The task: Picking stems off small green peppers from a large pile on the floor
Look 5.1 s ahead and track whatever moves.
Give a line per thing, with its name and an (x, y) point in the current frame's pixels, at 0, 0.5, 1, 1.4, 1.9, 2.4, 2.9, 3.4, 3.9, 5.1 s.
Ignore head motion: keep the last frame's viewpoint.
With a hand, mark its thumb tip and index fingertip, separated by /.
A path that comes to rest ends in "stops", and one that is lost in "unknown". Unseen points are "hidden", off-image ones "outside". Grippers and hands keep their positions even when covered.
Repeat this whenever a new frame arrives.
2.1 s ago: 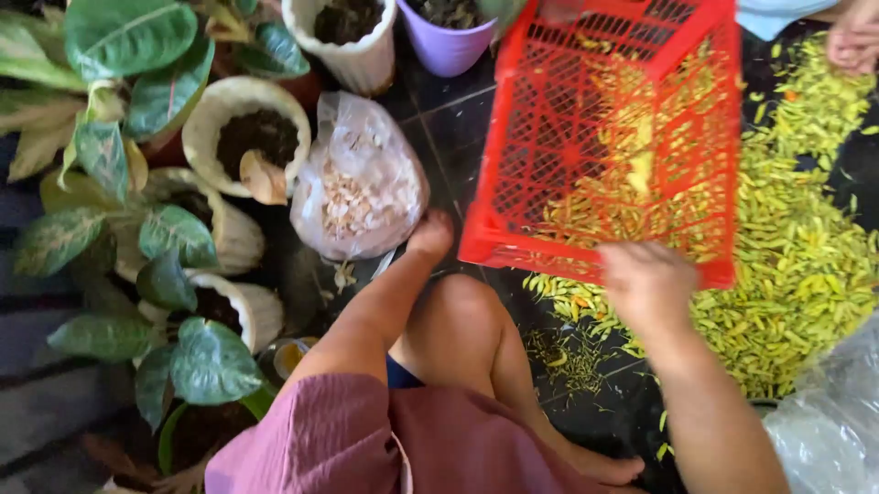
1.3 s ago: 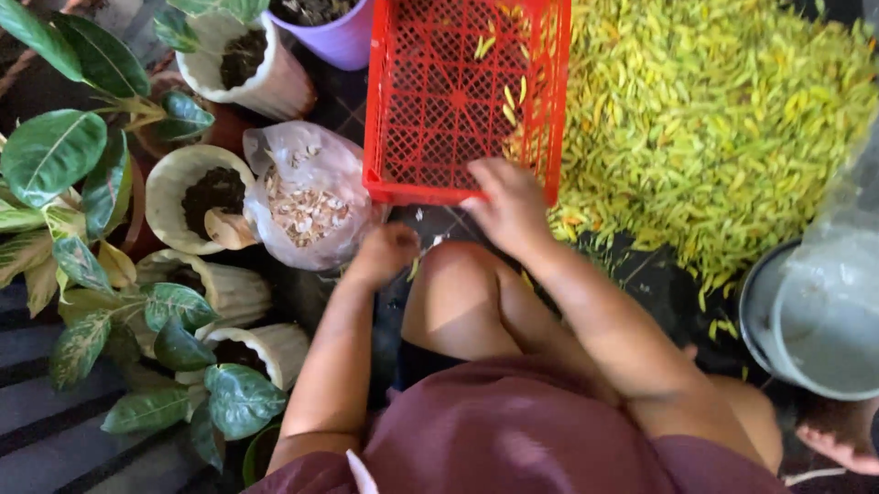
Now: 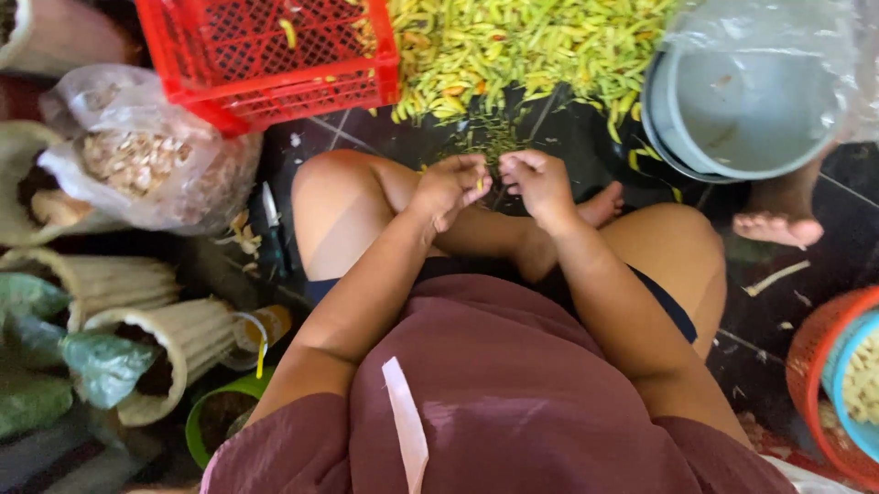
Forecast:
stacked pale blue and dark basins: (739, 96) (739, 96) (739, 96) (739, 96) (739, 96) (739, 96) (729, 121) (678, 110) (533, 163) outside
handful of small green peppers: (481, 182) (428, 213) (461, 186) (388, 183) (431, 189) (475, 202) (468, 208) (477, 207) hidden (467, 198)
left hand: (480, 169)/(480, 157) (427, 201)/(434, 187) (458, 164)/(466, 169) (380, 149)/(392, 153) (437, 167)/(439, 162) (483, 190)/(489, 181) (474, 186)/(482, 186) (485, 181)/(494, 187) (489, 198)/(494, 195) (479, 174)/(487, 178)
right hand: (510, 161)/(502, 158) (442, 192)/(449, 185) (468, 181)/(469, 170) (458, 177)/(451, 171) (482, 165)/(482, 155) (533, 167)/(537, 160) (696, 161)/(688, 140) (654, 203)/(627, 191) (565, 245)/(565, 249) outside

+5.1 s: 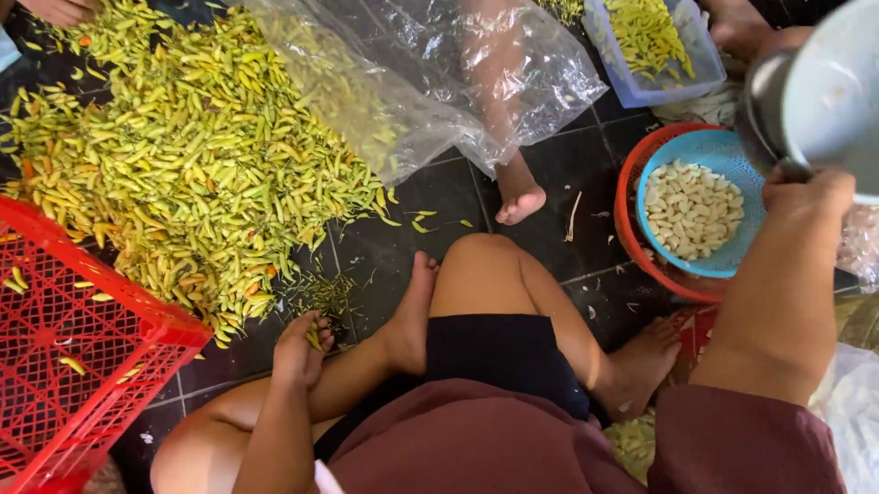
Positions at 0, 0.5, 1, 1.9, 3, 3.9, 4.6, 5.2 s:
stacked pale blue and dark basins: (821, 103) (748, 157) (719, 180) (657, 227) hidden hidden hidden hidden
handful of small green peppers: (315, 338) (325, 334) (335, 331) (339, 331) (327, 335) (321, 318) (299, 325) (292, 322)
left hand: (306, 315)/(317, 311) (303, 321)/(310, 310) (311, 319)/(316, 313) (309, 324)/(319, 317) (308, 331)/(311, 326) (307, 335)/(305, 332) (251, 334)/(258, 328) (247, 344)/(248, 338)
right hand: (823, 167)/(815, 155) (795, 193)/(780, 195) unknown

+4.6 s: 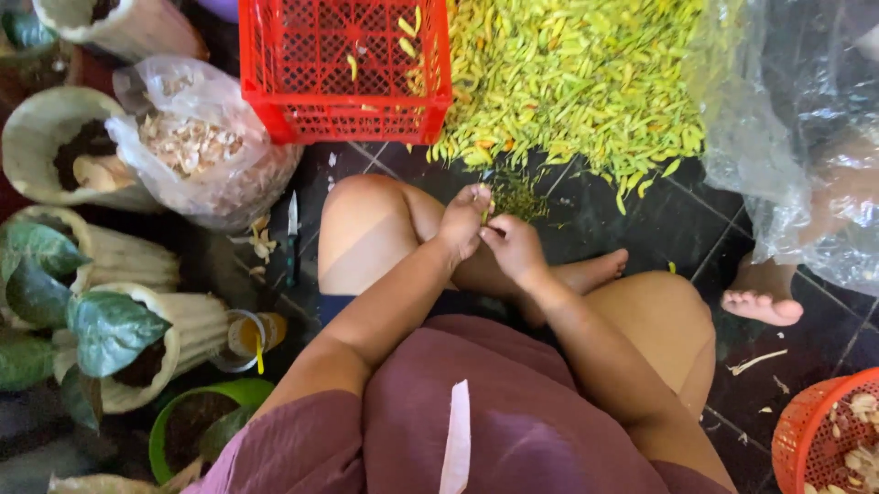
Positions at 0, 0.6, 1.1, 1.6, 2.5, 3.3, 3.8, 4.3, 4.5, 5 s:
large clear plastic bag: (794, 137) (794, 137) (794, 137) outside (642, 249) hidden hidden hidden hidden outside
handful of small green peppers: (486, 211) (490, 205) (367, 38) (350, 57) stops
left hand: (485, 186)/(490, 186) (480, 189)/(484, 186) (382, 26)/outside (541, 185)/(536, 160) (576, 282)/(619, 260) (449, 270)/(449, 227) (475, 309)/(453, 268) (462, 247)/(468, 206) (457, 230)/(460, 188) (436, 226)/(452, 188)
right hand: (481, 233)/(487, 228) (513, 229)/(507, 239) (650, 188)/(693, 164) (791, 228)/(838, 227) (710, 218)/(711, 221) unknown

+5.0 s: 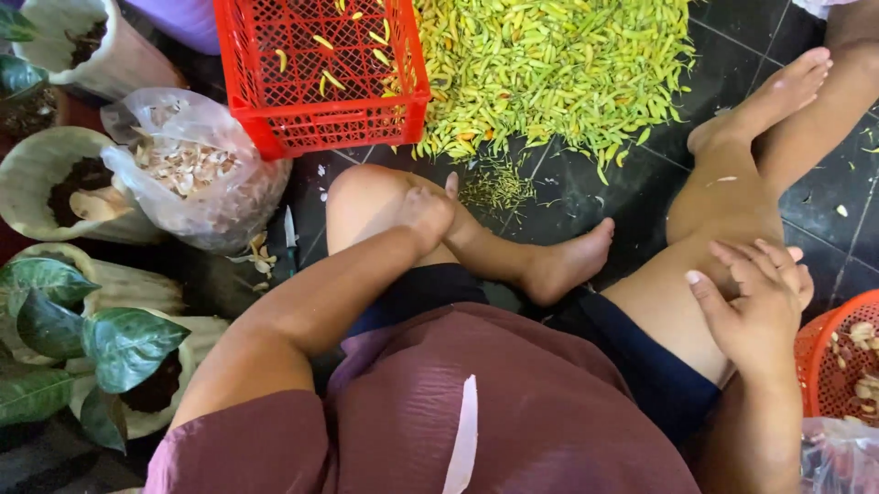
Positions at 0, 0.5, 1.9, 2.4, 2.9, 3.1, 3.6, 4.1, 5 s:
handful of small green peppers: hidden hidden hidden hidden (486, 182) (485, 178) (436, 140) (427, 141) hidden
left hand: (439, 208)/(449, 172) (457, 168)/(464, 158) (432, 152)/(430, 153) (442, 156)/(439, 150) (485, 185)/(483, 180) (480, 179)/(480, 185) (431, 132)/(440, 127) (428, 122)/(436, 123) (438, 150)/(443, 161)
right hand: (689, 279)/(709, 250) (607, 273)/(618, 250) (500, 205)/(507, 201) (574, 173)/(585, 165) (492, 176)/(494, 181) (489, 172)/(491, 174) (448, 178)/(445, 181) (504, 173)/(501, 174) (466, 151)/(469, 151)

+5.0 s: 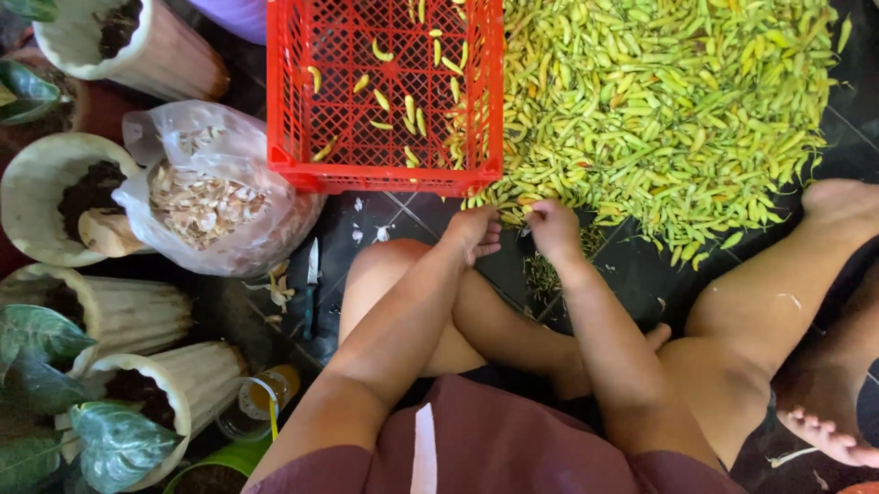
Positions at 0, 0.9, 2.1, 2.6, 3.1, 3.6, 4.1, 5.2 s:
handful of small green peppers: hidden hidden (528, 262) (519, 218) (531, 255) (517, 234) (519, 238) (544, 252)
left hand: (495, 208)/(498, 217) (519, 241)/(514, 229) (536, 251)/(532, 253) (541, 225)/(527, 225) (534, 249)/(531, 251) (532, 243)/(528, 241) (530, 249)/(526, 246) (564, 267)/(552, 253)
right hand: (526, 212)/(530, 210) (560, 224)/(560, 218) (563, 239)/(572, 234) (557, 232)/(563, 229) (554, 268)/(549, 265) (595, 219)/(601, 216) (605, 233)/(606, 228) (587, 248)/(589, 248)

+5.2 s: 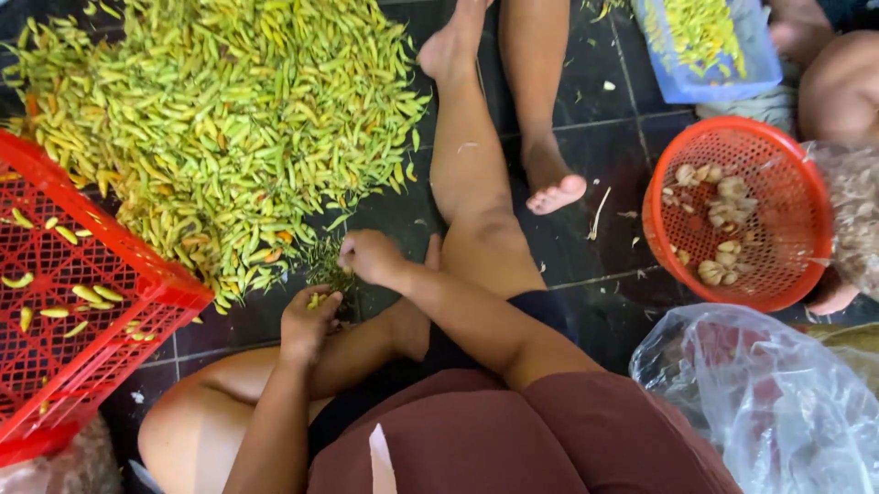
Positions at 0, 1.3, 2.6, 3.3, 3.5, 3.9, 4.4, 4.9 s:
handful of small green peppers: (316, 299) (291, 334) (288, 299) (301, 294) (299, 296) (302, 311) (311, 298) (301, 299)
left hand: (337, 295)/(326, 291) (282, 319)/(284, 309) (293, 294)/(298, 294) (311, 284)/(310, 284) (307, 286)/(307, 287) (280, 289)/(294, 287) (316, 289)/(316, 284) (326, 293)/(319, 285)
right hand: (341, 264)/(345, 261) (374, 220)/(378, 211) (332, 283)/(340, 286) (321, 292)/(320, 284) (325, 296)/(326, 294) (314, 296)/(319, 304) (322, 276)/(323, 274) (323, 292)/(325, 283)

